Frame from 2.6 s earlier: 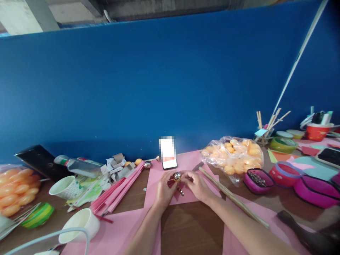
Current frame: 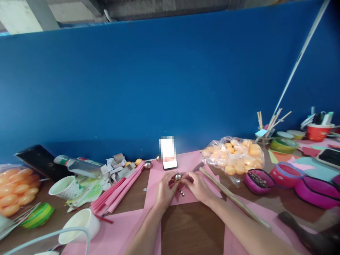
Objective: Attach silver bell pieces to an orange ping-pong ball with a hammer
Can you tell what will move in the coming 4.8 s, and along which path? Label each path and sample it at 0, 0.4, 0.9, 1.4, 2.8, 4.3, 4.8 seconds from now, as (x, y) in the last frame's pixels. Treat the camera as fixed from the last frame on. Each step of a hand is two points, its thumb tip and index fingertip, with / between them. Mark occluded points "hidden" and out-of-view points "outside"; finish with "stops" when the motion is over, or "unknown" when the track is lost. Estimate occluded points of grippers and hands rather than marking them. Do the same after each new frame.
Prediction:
left hand: (179, 182)/(179, 172) (179, 182)/(179, 172) (180, 181)/(178, 171) (178, 178)/(177, 170) (173, 174)/(171, 165) (179, 179)/(177, 169) (179, 178)/(176, 168)
right hand: (183, 179)/(182, 181) (183, 179)/(182, 180) (184, 176)/(182, 176) (185, 177)/(181, 175) (182, 178)/(181, 181) (184, 177)/(180, 170) (185, 175)/(182, 173)

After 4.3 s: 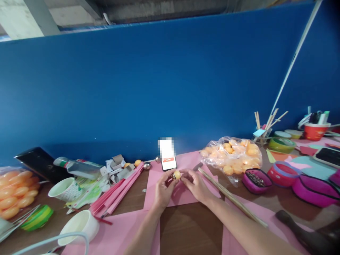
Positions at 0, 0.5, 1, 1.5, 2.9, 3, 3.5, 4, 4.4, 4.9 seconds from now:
right hand: (183, 177)/(179, 171) (183, 176)/(180, 174) (184, 176)/(182, 178) (182, 178)/(180, 180) (182, 178)/(180, 181) (182, 178)/(180, 181) (182, 177)/(180, 180) (181, 177)/(181, 179) (181, 177)/(182, 178) (182, 175)/(179, 172)

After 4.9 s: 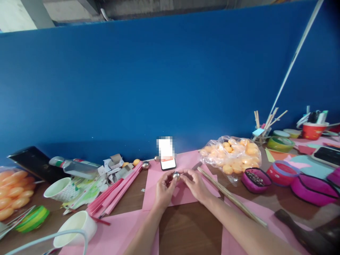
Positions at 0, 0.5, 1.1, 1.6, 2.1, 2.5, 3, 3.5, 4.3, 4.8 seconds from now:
orange ping-pong ball with silver studs: (176, 176) (177, 175) (177, 177) (179, 178) (179, 177) (179, 177) (178, 178) (179, 178) (177, 177) (168, 172)
left hand: (177, 178)/(176, 171) (178, 179)/(177, 169) (177, 179)/(178, 170) (178, 179)/(179, 171) (180, 181)/(179, 171) (180, 180)/(179, 171) (177, 179)/(178, 171) (174, 177)/(178, 172) (178, 179)/(178, 170) (169, 173)/(166, 168)
right hand: (182, 175)/(178, 171) (182, 176)/(179, 170) (182, 176)/(179, 172) (182, 177)/(179, 172) (183, 176)/(181, 172) (183, 176)/(179, 172) (183, 175)/(179, 171) (184, 174)/(179, 172) (182, 177)/(179, 173) (192, 170)/(192, 168)

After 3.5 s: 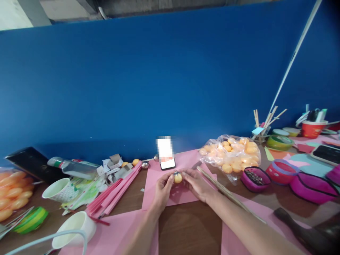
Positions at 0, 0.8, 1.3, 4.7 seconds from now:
orange ping-pong ball with silver studs: (178, 178) (176, 176) (167, 172) (166, 173)
small hammer with light wooden handle: (225, 191) (225, 191) (224, 190) (202, 189)
left hand: (173, 176)/(177, 171) (178, 179)/(178, 169) (168, 173)/(165, 167) (169, 174)/(165, 167)
right hand: (183, 173)/(178, 172) (181, 176)/(178, 172) (192, 170)/(191, 167) (207, 205)/(199, 200)

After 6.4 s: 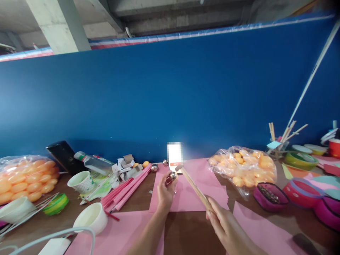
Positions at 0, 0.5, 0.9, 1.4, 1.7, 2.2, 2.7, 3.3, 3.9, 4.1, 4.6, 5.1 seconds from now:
right hand: (212, 214)/(207, 197) (211, 215)/(206, 199) (209, 216)/(204, 201) (211, 217)/(205, 199) (212, 216)/(208, 198) (211, 215)/(207, 199) (209, 215)/(204, 202) (210, 214)/(204, 202) (209, 214)/(204, 203) (210, 213)/(206, 199) (210, 213)/(205, 200) (209, 213)/(203, 203)

